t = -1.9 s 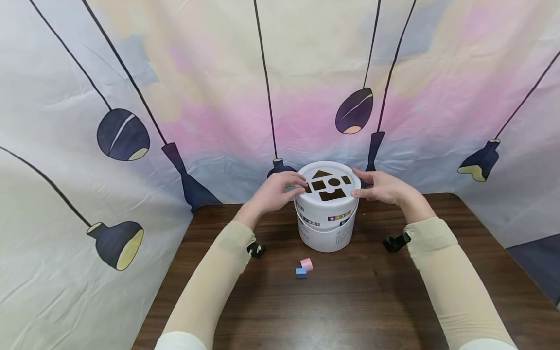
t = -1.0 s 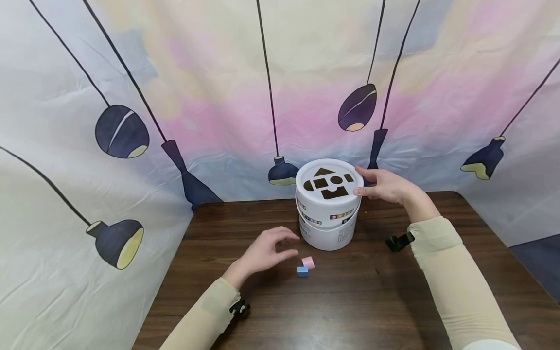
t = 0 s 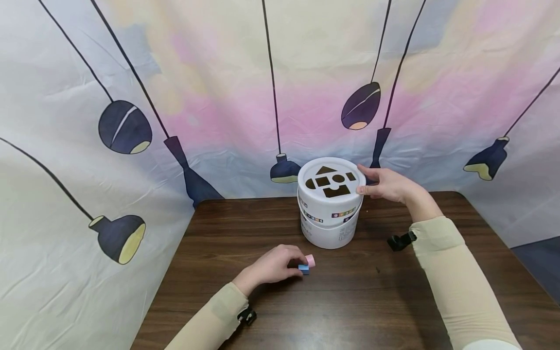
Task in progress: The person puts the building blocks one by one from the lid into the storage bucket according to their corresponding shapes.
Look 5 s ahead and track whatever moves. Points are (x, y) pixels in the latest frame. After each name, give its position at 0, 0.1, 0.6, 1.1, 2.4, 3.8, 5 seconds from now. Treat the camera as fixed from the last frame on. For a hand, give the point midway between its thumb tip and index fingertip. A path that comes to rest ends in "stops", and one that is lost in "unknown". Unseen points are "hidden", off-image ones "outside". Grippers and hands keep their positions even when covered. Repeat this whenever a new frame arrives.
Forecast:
blue rectangular block: (304, 269) (304, 269) (304, 269) (304, 271) (317, 209) (351, 174) (352, 175)
left hand: (299, 273) (299, 272) (299, 271) (300, 274) (310, 211) (344, 171) (347, 175)

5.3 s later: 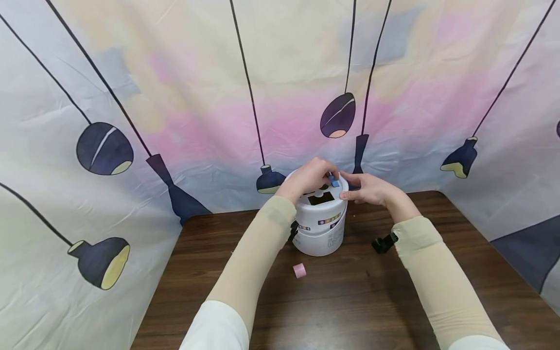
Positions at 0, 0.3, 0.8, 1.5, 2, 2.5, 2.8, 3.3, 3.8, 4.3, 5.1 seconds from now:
left hand: (329, 182) (329, 180) (326, 181) (323, 184) (312, 205) (302, 241) (303, 264) (299, 275) (295, 273) (293, 273) (293, 269)

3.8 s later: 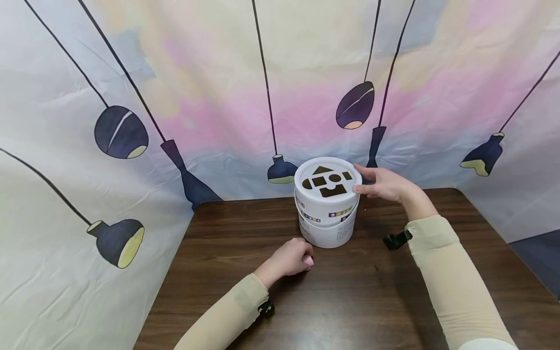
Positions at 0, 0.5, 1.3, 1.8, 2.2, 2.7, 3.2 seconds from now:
pink block: (309, 262) (307, 261) (305, 258) (304, 247) (302, 230) (303, 192) (306, 176)
left hand: (304, 265) (301, 265) (302, 261) (301, 246) (300, 231) (300, 192) (303, 176)

